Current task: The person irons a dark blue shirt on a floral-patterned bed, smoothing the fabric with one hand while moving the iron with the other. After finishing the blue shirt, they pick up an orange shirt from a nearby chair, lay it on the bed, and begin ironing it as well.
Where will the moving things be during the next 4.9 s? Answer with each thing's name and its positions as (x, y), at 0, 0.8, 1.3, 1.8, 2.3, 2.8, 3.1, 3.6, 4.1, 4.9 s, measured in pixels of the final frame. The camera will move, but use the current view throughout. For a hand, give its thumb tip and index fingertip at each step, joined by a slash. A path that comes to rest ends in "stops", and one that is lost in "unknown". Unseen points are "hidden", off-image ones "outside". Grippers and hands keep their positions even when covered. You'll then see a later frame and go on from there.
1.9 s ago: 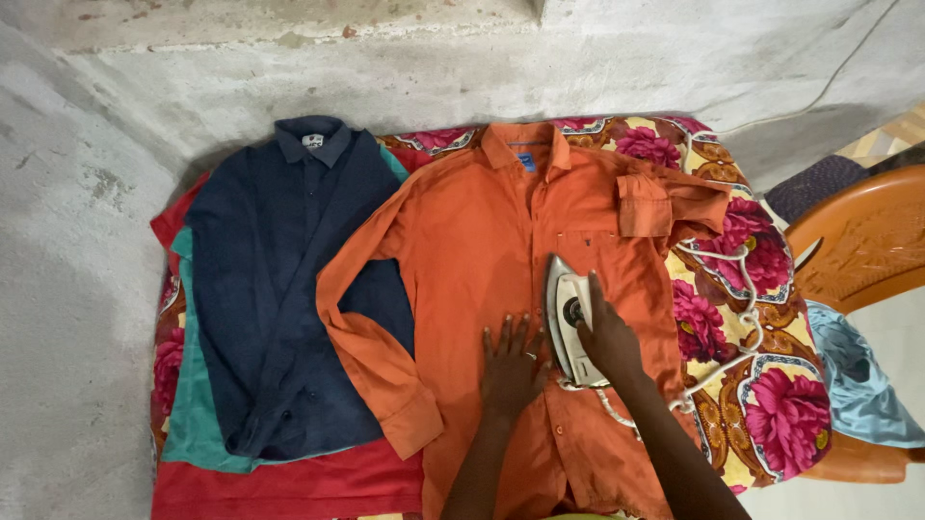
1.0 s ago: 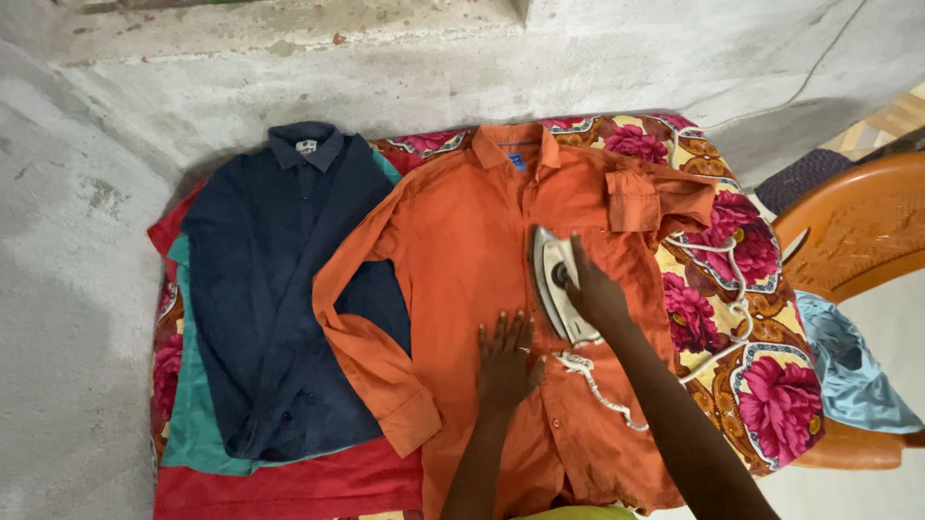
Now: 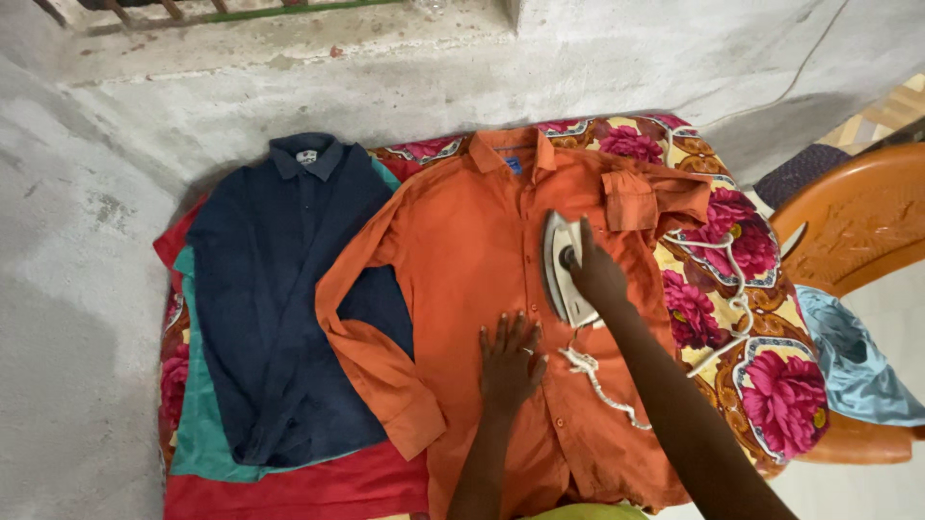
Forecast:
white corded clothes iron: (569, 269) (606, 262) (605, 327) (630, 271) (588, 343) (568, 256) (569, 213) (587, 248) (594, 270) (558, 329)
left hand: (544, 356)/(534, 321) (544, 355)/(533, 320) (546, 357)/(535, 322) (545, 354)/(535, 322) (547, 357)/(535, 322) (543, 357)/(534, 320) (542, 352)/(531, 318) (544, 354)/(532, 319) (544, 355)/(533, 319) (501, 321)/(485, 296)
right hand: (572, 264)/(588, 217) (614, 257)/(638, 211) (611, 328)/(639, 282) (635, 262)/(670, 221) (595, 345)/(614, 296) (574, 252)/(587, 205) (573, 202)/(592, 155) (589, 231)/(617, 191) (597, 259)/(625, 219) (555, 326)/(580, 276)

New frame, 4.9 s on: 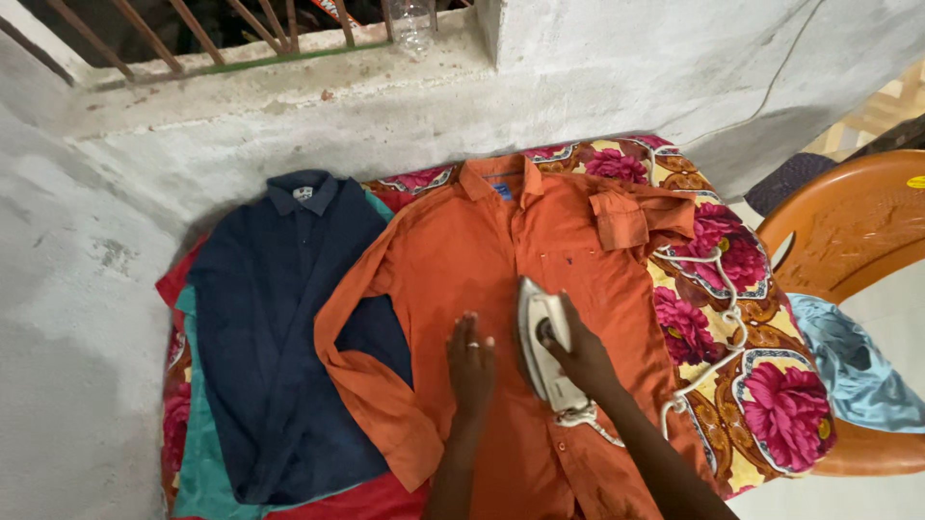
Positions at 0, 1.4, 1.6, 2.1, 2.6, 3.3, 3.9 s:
white corded clothes iron: (548, 345) (473, 239) (474, 263) (455, 257) (445, 254) (453, 294) (473, 331)
left hand: (491, 339)/(475, 315) (483, 228)/(455, 207) (483, 259)/(454, 237) (463, 250)/(435, 230) (452, 248)/(421, 230) (464, 294)/(434, 271) (488, 331)/(456, 308)
right hand: (545, 342)/(566, 292) (560, 311)/(568, 278) stops

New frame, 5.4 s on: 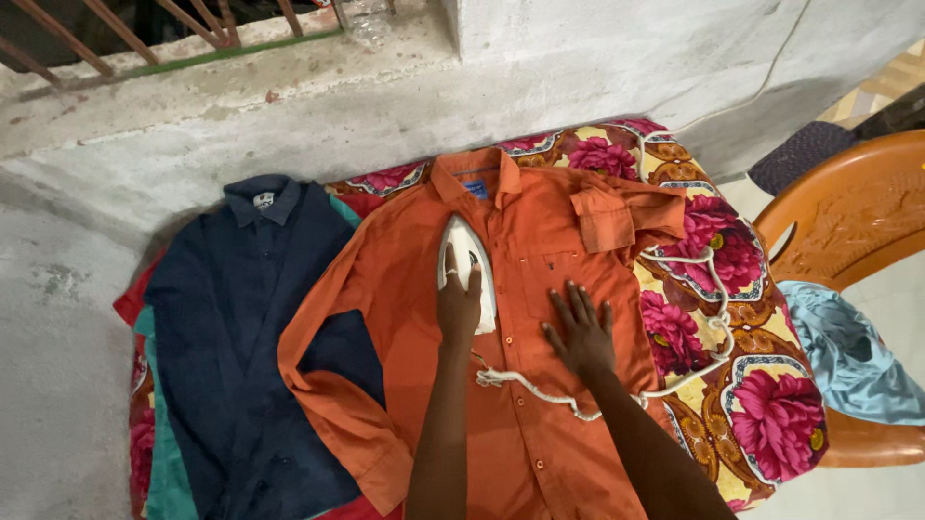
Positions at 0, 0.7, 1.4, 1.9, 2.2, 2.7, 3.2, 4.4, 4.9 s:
white corded clothes iron: (465, 274) (458, 319) (463, 342) (473, 345) (515, 319) (551, 321) (561, 406) (572, 404) (579, 461)
left hand: (477, 266)/(445, 243) (467, 317)/(437, 290) (475, 345)/(444, 318) (469, 337)/(493, 366) (473, 327)/(472, 313) (497, 377)/(472, 345) (495, 373)/(471, 343) (498, 444)/(470, 409) (499, 444)/(472, 408)
right hand: (546, 327)/(555, 289) (547, 328)/(556, 290) (549, 325)/(557, 287) (481, 335)/(484, 304) (527, 309)/(536, 271) (554, 308)/(566, 270) (565, 396)/(576, 358) (573, 387)/(590, 350) (582, 451)/(596, 409)

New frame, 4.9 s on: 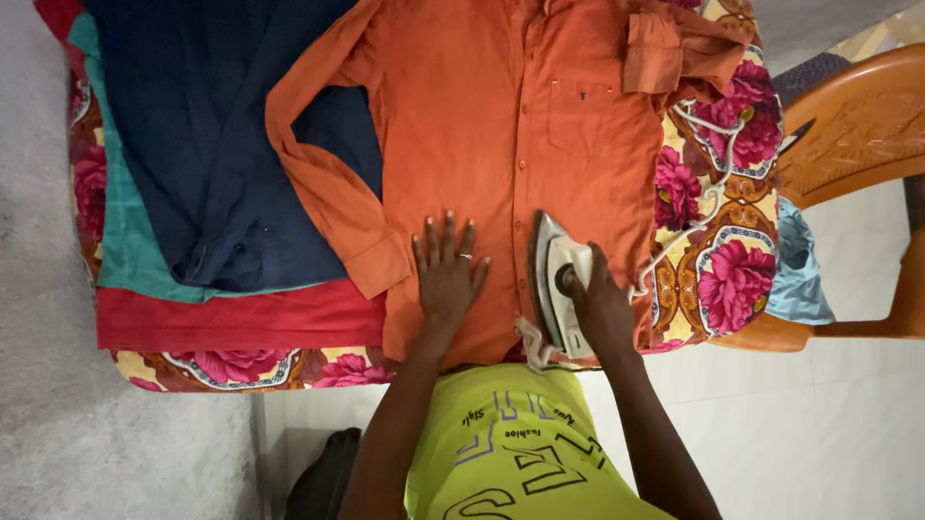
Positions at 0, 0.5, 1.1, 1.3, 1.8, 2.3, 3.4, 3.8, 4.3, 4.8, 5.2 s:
white corded clothes iron: (562, 286) (591, 214) (541, 270) (495, 261) (464, 202) (463, 221) (461, 175) (473, 235) (471, 191) (573, 237) (597, 228)
left hand: (487, 260)/(468, 221) (486, 257)/(468, 219) (432, 228)/(415, 196) (430, 229)/(416, 195) (427, 229)/(417, 194) (425, 232)/(417, 195) (423, 232)/(415, 195) (426, 233)/(417, 196) (423, 233)/(416, 197) (477, 234)/(466, 197) (517, 245)/(512, 205)
right hand: (569, 277)/(593, 243) (599, 199)/(627, 168) (548, 267)/(568, 231) (497, 256)/(510, 214) (461, 194)/(477, 149) (457, 212)/(481, 162) (458, 165)/(472, 108) (472, 235)/(485, 179) (467, 184)/(479, 126) (574, 231)/(607, 180) (605, 223)/(637, 176)

